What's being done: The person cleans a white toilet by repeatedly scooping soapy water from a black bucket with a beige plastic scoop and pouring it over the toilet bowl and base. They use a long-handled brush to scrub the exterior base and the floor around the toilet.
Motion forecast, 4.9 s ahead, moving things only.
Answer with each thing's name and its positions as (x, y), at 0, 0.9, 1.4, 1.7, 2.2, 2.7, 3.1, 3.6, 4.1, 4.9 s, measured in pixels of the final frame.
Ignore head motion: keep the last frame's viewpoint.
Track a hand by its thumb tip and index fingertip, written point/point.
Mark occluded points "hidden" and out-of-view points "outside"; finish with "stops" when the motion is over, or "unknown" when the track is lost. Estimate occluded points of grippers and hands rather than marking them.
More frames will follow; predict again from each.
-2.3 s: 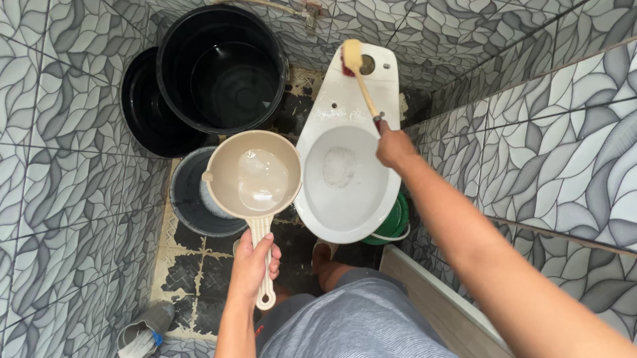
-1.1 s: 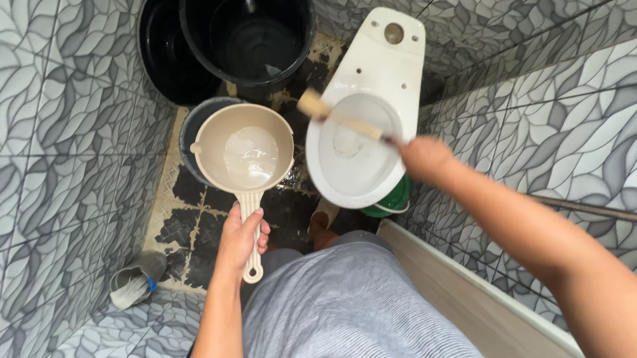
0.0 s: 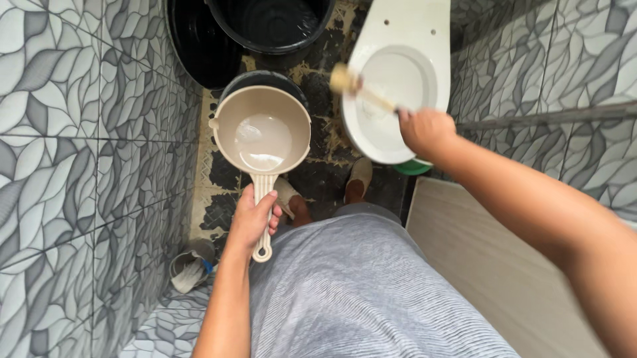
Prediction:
beige plastic scoop: (262, 147) (292, 159) (323, 181) (324, 195) (307, 218) (297, 209) (277, 196) (258, 183) (247, 173) (252, 131)
long-handled brush with red bristles: (376, 99) (429, 199) (395, 208) (412, 196) (405, 198) (394, 210) (358, 226) (347, 207) (325, 162) (321, 165)
left hand: (275, 192)/(272, 190) (288, 206)/(285, 201) (310, 227)/(306, 220) (308, 240)/(306, 235) (294, 264)/(292, 258) (283, 249)/(282, 247) (266, 237)/(264, 234) (248, 225)/(247, 219) (239, 212)/(238, 207) (252, 158)/(253, 158)
right hand: (410, 124)/(407, 115) (432, 258)/(437, 236) (386, 268)/(396, 248) (401, 251)/(412, 230) (393, 253)/(404, 233) (380, 258)/(392, 242) (363, 268)/(371, 268) (338, 257)/(350, 252) (310, 203)/(312, 205) (319, 206)/(326, 203)

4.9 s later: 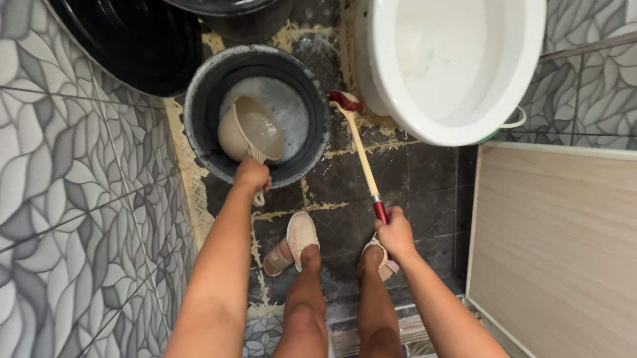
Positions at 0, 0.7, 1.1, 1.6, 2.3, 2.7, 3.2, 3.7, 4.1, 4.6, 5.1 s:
beige plastic scoop: (251, 137) (281, 141) (335, 123) (331, 138) (269, 182) (250, 187) (236, 190) (235, 177) (220, 165) (210, 131) (210, 82)
long-handled brush with red bristles: (363, 161) (371, 185) (370, 183) (371, 174) (370, 117) (372, 54) (372, 74) (378, 91) (363, 63) outside outside
left hand: (263, 176)/(264, 174) (293, 194)/(283, 182) (334, 193)/(320, 172) (341, 208)/(336, 198) (288, 258)/(281, 242) (275, 265)/(267, 247) (265, 269)/(258, 252) (266, 256)/(260, 245) (263, 245)/(257, 239) (261, 227)/(252, 219) (257, 177)/(249, 163)
right hand: (377, 221)/(385, 213) (389, 256)/(386, 256) (371, 245)/(363, 245) (376, 227)/(365, 234) (367, 175)/(354, 191) (365, 92)/(351, 111) (368, 115)/(355, 137) (377, 145)/(362, 163) (364, 102)/(357, 107) outside (351, 15)/(348, 29)

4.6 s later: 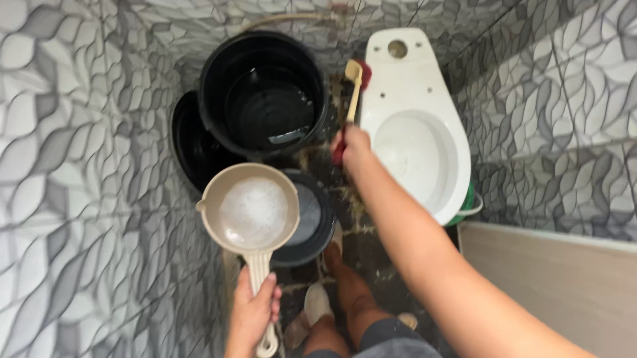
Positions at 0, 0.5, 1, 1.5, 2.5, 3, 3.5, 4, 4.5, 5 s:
beige plastic scoop: (252, 221) (255, 197) (244, 200) (245, 198) (247, 203) (251, 203) (258, 202) (279, 195) (312, 201) (335, 215)
long-handled brush with red bristles: (352, 107) (338, 135) (339, 139) (365, 103) (360, 107) (361, 164) (367, 169) (416, 241) (391, 256) (405, 268)
left hand: (273, 275)/(268, 271) (274, 246)/(270, 238) (268, 249)/(264, 243) (271, 249)/(266, 239) (281, 251)/(273, 243) (281, 252)/(276, 244) (288, 253)/(282, 243) (290, 251)/(285, 237) (299, 256)/(296, 242) (313, 265)/(311, 251)
right hand: (347, 124)/(344, 128) (337, 149)/(335, 158) (341, 162)/(336, 171) (400, 137)/(396, 119) (381, 115)/(377, 105) (392, 146)/(389, 142) (401, 165)/(401, 159) (449, 270)/(451, 275) (386, 268)/(381, 271) (397, 281)/(391, 284)

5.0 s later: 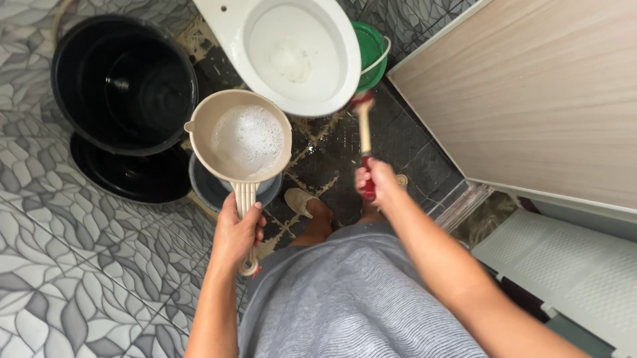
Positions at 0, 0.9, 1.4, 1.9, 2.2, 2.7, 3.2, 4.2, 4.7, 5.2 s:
beige plastic scoop: (242, 151) (287, 120) (304, 68) outside outside (241, 31) (234, 32) (230, 40) (238, 30) (260, 36)
long-handled brush with red bristles: (365, 141) (389, 115) (365, 53) (361, 15) outside outside outside outside outside (337, 12)
left hand: (258, 203)/(253, 195) (298, 169)/(291, 161) (317, 106)/(310, 102) (318, 33)/(308, 37) (306, 21)/(306, 23) (276, 60)/(275, 62) (270, 62)/(269, 64) (267, 66)/(266, 68) (273, 65)/(269, 66) (290, 77)/(287, 78)
right hand: (368, 157)/(364, 163) (411, 145)/(407, 139) (407, 77)/(399, 70) (399, 37)/(393, 30) outside outside outside outside (383, 9)/(381, 15) (367, 28)/(366, 32)

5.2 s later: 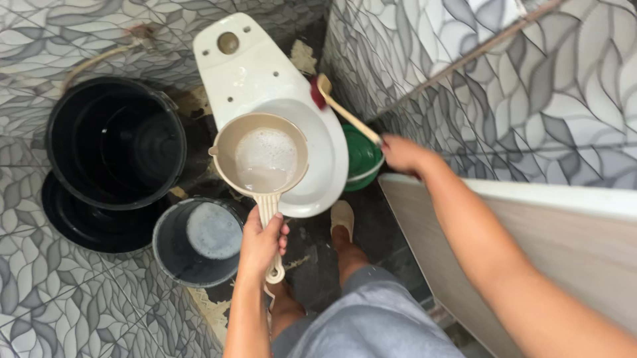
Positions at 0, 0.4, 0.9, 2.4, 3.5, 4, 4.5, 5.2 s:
beige plastic scoop: (262, 167) (270, 185) (269, 208) (305, 282) (298, 246) (290, 258) (260, 295) outside
long-handled brush with red bristles: (355, 122) (374, 152) (376, 197) (408, 253) (350, 188) (344, 221) (310, 271) (248, 338)
small bucket with green lid: (361, 156) (361, 156) (361, 156) (361, 156) (376, 174) (366, 212) (312, 246) (238, 274)
left hand: (280, 213)/(279, 208) (284, 233)/(282, 223) (276, 259)/(273, 244) (329, 324)/(324, 314) (322, 261)/(319, 260) (316, 269)/(313, 267) (288, 300)/(284, 295) (238, 354)/(237, 352)
right hand: (380, 146)/(380, 146) (391, 175)/(388, 172) (391, 227)/(389, 218) (443, 287)/(445, 278) (377, 186)/(370, 180) (373, 210)/(368, 206) (313, 263)/(309, 258) (233, 309)/(235, 305)

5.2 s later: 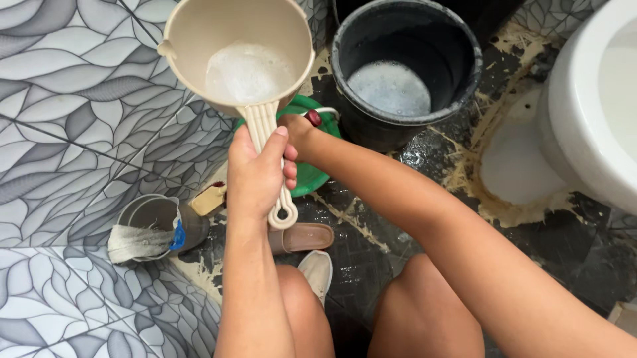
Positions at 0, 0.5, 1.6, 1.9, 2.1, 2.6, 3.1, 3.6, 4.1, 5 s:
beige plastic scoop: (245, 76) (289, 82) (521, 180) (496, 211) (512, 207) (520, 196) (480, 222) (485, 227) (506, 220) (470, 220)
long-handled brush with red bristles: (223, 189) (248, 201) (501, 276) (511, 291) (529, 276) (509, 278) (501, 274) (536, 292) (531, 307) (560, 301)
small bucket with green lid: (299, 149) (264, 158) stops
left hand: (281, 127)/(277, 129) (317, 133)/(311, 136) (494, 241)/(496, 225) (492, 242)/(493, 246) (518, 233)/(524, 241) (518, 216)/(530, 221) (462, 251)/(460, 260) (461, 254)/(461, 262) (512, 231)/(516, 225) (455, 236)/(454, 241)
right hand: (272, 144)/(276, 147) (313, 193)/(316, 191) (502, 341)/(513, 328) (508, 350)/(520, 337) (523, 338)/(525, 320) (502, 316)/(503, 300) (497, 310)/(497, 295) (535, 356)/(540, 338) outside/(560, 344) outside/(583, 346)

